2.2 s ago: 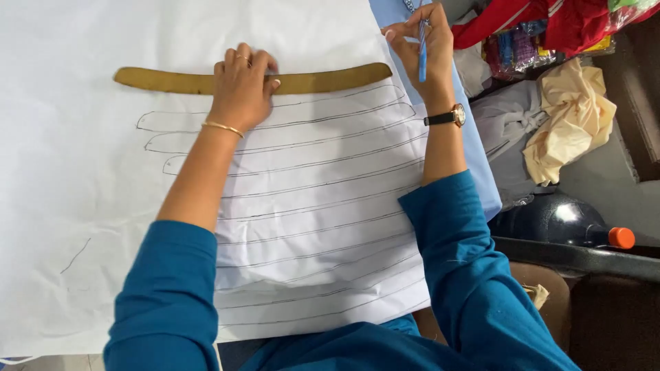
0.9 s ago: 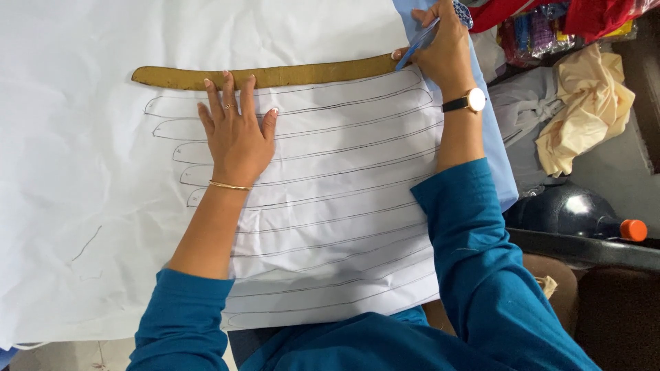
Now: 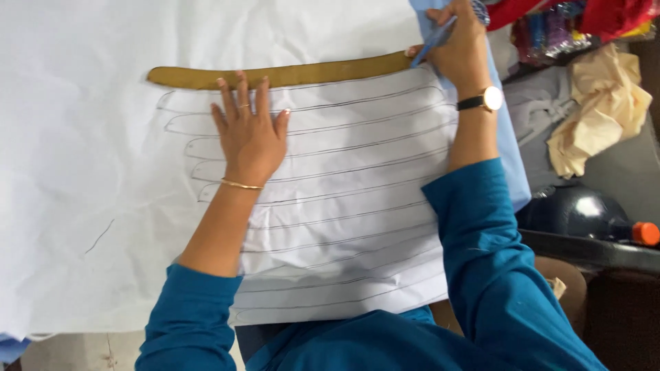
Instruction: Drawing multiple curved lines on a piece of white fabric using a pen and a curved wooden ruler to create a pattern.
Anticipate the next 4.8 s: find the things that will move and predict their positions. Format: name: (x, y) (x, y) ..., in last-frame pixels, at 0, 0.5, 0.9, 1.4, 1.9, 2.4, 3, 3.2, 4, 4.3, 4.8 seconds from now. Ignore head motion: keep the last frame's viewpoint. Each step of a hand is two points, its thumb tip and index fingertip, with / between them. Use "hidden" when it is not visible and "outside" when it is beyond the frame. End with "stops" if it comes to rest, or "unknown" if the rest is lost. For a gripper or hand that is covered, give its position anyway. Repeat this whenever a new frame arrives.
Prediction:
left hand: (285, 111)/(264, 80) (284, 111)/(281, 84) (284, 112)/(281, 84) (284, 112)/(282, 86) (286, 112)/(284, 84) (284, 113)/(283, 85) (284, 113)/(284, 86) (284, 113)/(284, 85) (282, 114)/(283, 88) (282, 113)/(284, 89) (290, 112)/(293, 82)

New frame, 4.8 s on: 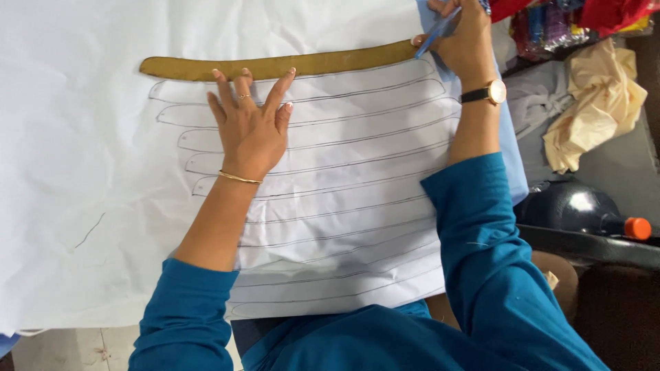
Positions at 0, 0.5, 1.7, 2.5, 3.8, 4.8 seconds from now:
blue pen: (437, 32) (437, 31) (395, 29) (322, 108) (358, 45) (139, 38)
left hand: (286, 102)/(290, 71) (306, 102)/(301, 69) (303, 101)/(297, 68) (304, 99)/(298, 66) (301, 103)/(294, 70) (301, 104)/(279, 71)
right hand: (413, 42)/(448, 17) (411, 40)/(445, 16) (360, 20)/(360, 18) (312, 97)/(319, 80) (333, 22)/(318, 26) (125, 69)/(119, 69)

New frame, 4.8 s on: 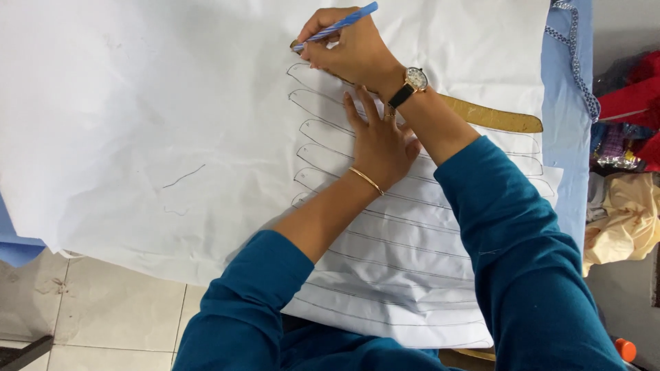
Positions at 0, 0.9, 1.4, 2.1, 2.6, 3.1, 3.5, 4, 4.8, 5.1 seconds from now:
blue pen: (336, 27) (333, 30) (324, 29) (374, 37) (335, 28) (327, 26) (321, 23) (317, 22) stops
left hand: (423, 137)/(414, 99) (422, 136)/(409, 101) (424, 134)/(409, 93) (426, 136)/(425, 109) (421, 137)/(410, 110) (419, 133)/(405, 92) (419, 135)/(406, 91) (419, 135)/(417, 90) stops
right hand: (306, 47)/(301, 45) (312, 50)/(306, 53) (303, 44)/(300, 48) (362, 71)/(359, 75) (316, 54)/(315, 54) (307, 43)/(305, 47) (303, 39)/(300, 44) (303, 39)/(301, 41) (300, 36)/(301, 40) (307, 30)/(306, 33)

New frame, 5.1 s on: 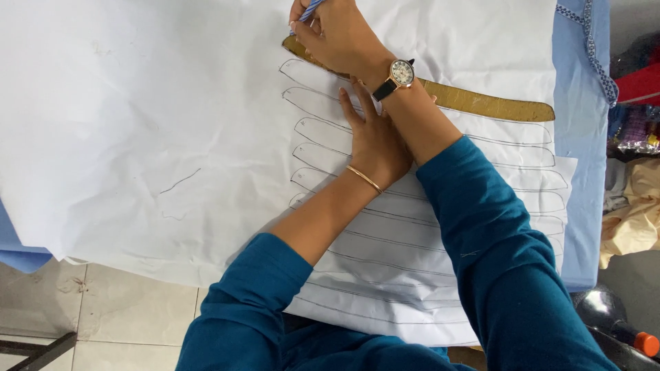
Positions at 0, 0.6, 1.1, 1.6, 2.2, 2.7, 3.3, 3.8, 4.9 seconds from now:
blue pen: (308, 11) (306, 15) (320, 14) (360, 23) (370, 23) (445, 46) (534, 78) (494, 65) (328, 18)
left hand: (418, 133)/(417, 85) (417, 131)/(425, 86) (421, 127)/(403, 84) (423, 128)/(416, 104) (425, 130)/(421, 104) (427, 130)/(432, 96) (427, 127)/(433, 94) (428, 127)/(435, 95) (420, 130)/(416, 103)
right hand: (298, 25)/(297, 28) (290, 32)/(289, 34) (311, 23)/(310, 28) (345, 43)/(341, 46) (356, 41)/(355, 48) (410, 62)/(412, 67) (490, 85)/(491, 89) (451, 76)/(453, 79) (321, 27)/(316, 34)

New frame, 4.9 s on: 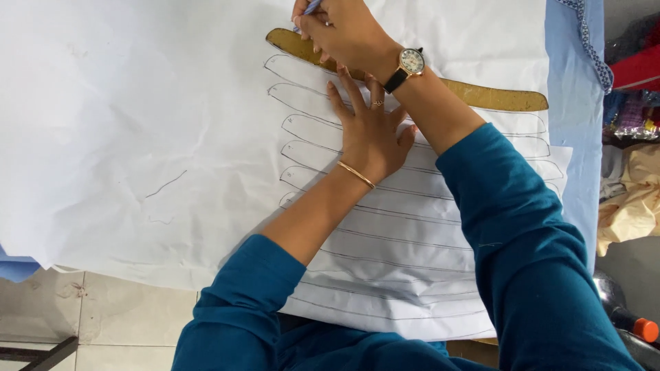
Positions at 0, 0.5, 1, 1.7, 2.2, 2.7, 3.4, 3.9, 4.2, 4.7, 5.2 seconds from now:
curved brown wooden ruler: (404, 85) (404, 85) (403, 85) (400, 83) (402, 83) (402, 79) (418, 81) (425, 83) (425, 85) (423, 87) (412, 84)
blue pen: (310, 9) (291, 10) (281, 16) (322, 30) (334, 31) (452, 44) (451, 122) (449, 120) (454, 123) (461, 125) (538, 88)
left hand: (411, 123)/(406, 95) (413, 124)/(403, 96) (417, 125)/(400, 93) (414, 123)/(410, 94) (414, 122)/(412, 95) (415, 123)/(421, 87) (425, 126)/(428, 90) (375, 86)/(411, 77) (371, 62)/(404, 84) (356, 49)/(407, 85) (363, 52)/(406, 85)
right hand: (304, 19)/(299, 26) (282, 19)/(282, 24) (271, 30)/(272, 36) (315, 49)/(314, 58) (329, 45)/(345, 57) (410, 26)/(398, 39) (444, 105)/(445, 88) (463, 110)/(453, 93) (460, 108)/(458, 96) (457, 109)/(457, 97) (509, 74)/(491, 70)

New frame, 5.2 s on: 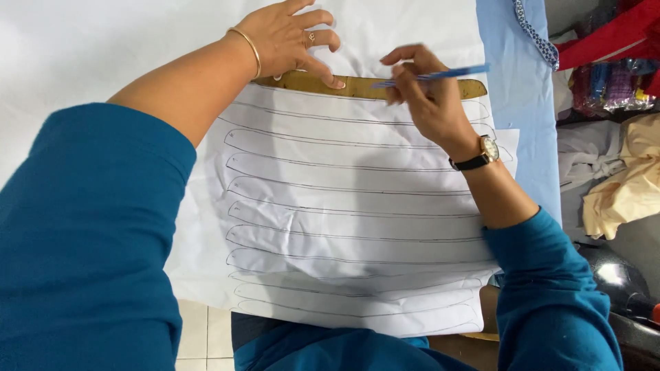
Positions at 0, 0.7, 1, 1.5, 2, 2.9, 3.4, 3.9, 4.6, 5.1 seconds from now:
blue pen: (431, 76) (362, 83) (356, 80) (303, 82) (349, 73) (397, 69) (428, 76) (421, 99) (421, 94) (490, 43)
left hand: (292, 63)/(338, 88) (289, 68)/(329, 89) (288, 64)/(332, 89) (283, 81)/(311, 67) (284, 62)/(328, 89) (282, 57)/(336, 86) (274, 57)/(340, 86) (286, 69)/(336, 85) (359, 112)/(386, 74) (382, 115)/(393, 83)
right hand: (400, 66)/(387, 65) (339, 86)/(347, 91) (334, 87)/(339, 88) (284, 85)/(289, 85) (332, 77)/(338, 80) (377, 79)/(380, 80) (438, 77)/(423, 70) (447, 94)/(411, 88) (446, 90)/(409, 82) (471, 44)/(470, 54)

